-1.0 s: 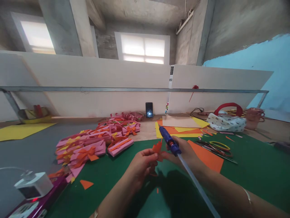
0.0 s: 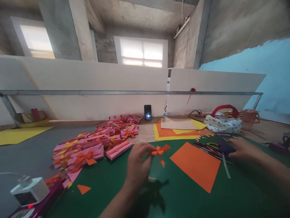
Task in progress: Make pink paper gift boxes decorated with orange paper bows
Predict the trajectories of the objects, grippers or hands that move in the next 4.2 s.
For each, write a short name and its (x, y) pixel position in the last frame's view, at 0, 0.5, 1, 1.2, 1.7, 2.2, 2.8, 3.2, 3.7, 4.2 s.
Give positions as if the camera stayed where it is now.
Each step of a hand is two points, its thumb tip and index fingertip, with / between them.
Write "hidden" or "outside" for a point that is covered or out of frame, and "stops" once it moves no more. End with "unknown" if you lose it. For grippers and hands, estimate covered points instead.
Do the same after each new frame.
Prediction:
blue hot glue gun: (222, 145) (231, 147) stops
left hand: (155, 151)/(158, 152) (154, 154)/(161, 157) (153, 151)/(161, 155) (153, 152)/(160, 154) (155, 152)/(158, 155) (149, 150)/(154, 144) (163, 156)/(162, 159) (160, 155)/(161, 159) (159, 153)/(160, 155) (167, 168)/(165, 157)
right hand: (229, 147)/(226, 142) (164, 156)/(161, 156) (165, 145)/(165, 149) (165, 147)/(166, 150) (165, 147)/(166, 151) (166, 145)/(168, 150) (161, 149)/(165, 156) (162, 148)/(165, 155) (164, 146)/(165, 153) (162, 148)/(164, 155)

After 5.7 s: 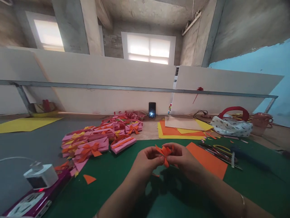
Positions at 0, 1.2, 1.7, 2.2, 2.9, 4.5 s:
orange paper bow: (164, 153) (164, 153) (164, 156) (161, 155) (160, 157) (155, 152)
left hand: (167, 159)/(164, 153) (166, 158)/(159, 146) (162, 151)/(158, 146) (164, 160)/(158, 149) (162, 155)/(156, 149) (155, 154)/(150, 144)
right hand: (166, 161)/(163, 149) (166, 158)/(167, 149) (166, 158)/(165, 152) (167, 152)/(168, 153) (169, 149)/(171, 153) unknown

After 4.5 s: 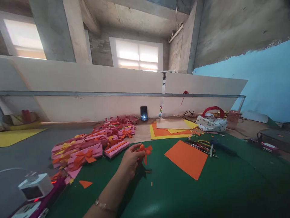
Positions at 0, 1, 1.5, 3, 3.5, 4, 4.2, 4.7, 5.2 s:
orange paper bow: (146, 151) (149, 153) (156, 150) (167, 159) (168, 160) (160, 155) (155, 149) (140, 141) (148, 140)
blue hot glue gun: (217, 145) (217, 145) (217, 145) (196, 157) (199, 160) (211, 151) (214, 148) stops
left hand: (146, 153)/(141, 145) (152, 156)/(151, 154) (154, 150)/(153, 149) (160, 164)/(167, 160) (162, 163)/(168, 160) (153, 155)/(159, 152) (153, 148)/(144, 138) (144, 141)/(131, 133) (112, 146)/(105, 152)

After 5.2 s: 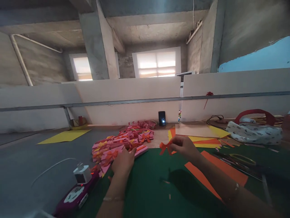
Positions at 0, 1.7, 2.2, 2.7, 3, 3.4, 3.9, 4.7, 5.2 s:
orange paper bow: (165, 147) (168, 147) (175, 142) (174, 141) (171, 144) (165, 147) (167, 147) stops
pink paper gift box: (139, 151) (161, 149) (165, 147) (164, 145) (164, 147) (163, 142) (164, 143) stops
left hand: (133, 148)/(128, 153) (158, 159)/(162, 148) (166, 161)/(167, 148) (163, 139)/(166, 144) (159, 138)/(165, 141) (155, 135)/(163, 137) (157, 136)/(163, 141) (170, 147)/(168, 144) (167, 141)/(165, 144)
right hand: (169, 146)/(169, 147) (172, 146)/(171, 145) (177, 139)/(177, 139) (177, 140)/(177, 141) (172, 143)/(173, 144) (168, 145)/(168, 145) (169, 142)/(170, 145) (173, 144)/(172, 147) (173, 145)/(173, 147)

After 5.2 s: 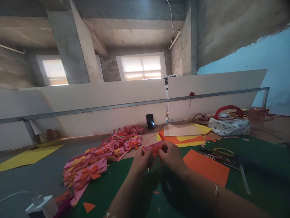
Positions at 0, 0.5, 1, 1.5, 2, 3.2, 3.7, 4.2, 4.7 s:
orange paper bow: (155, 151) (156, 151) (155, 150) (154, 148) (154, 148) (155, 147) (155, 148) (153, 148) (141, 146)
pink paper gift box: (154, 148) (155, 148) (155, 148) (155, 147) (155, 147) (156, 145) (155, 147) (153, 147) (141, 146)
left hand: (153, 146)/(152, 150) (153, 145)/(154, 151) (159, 154)/(155, 152) (156, 154)/(152, 149) (157, 151)/(153, 148) (154, 150)/(151, 146) (143, 147)/(146, 146) (143, 148)/(146, 148) (136, 148)/(139, 148)
right hand: (161, 150)/(161, 152) (163, 150)/(162, 152) (162, 150)/(161, 150) (158, 147)/(164, 137) (158, 149)/(164, 134) (157, 148)/(162, 136) (166, 138)/(162, 141) (166, 137)/(163, 140) (164, 144)/(162, 141)

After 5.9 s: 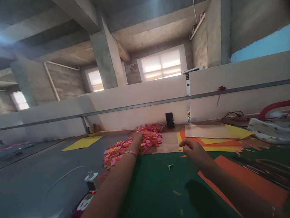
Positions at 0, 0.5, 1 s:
right hand: (185, 150)/(181, 148) (180, 146)/(179, 145) (179, 151)/(172, 143)

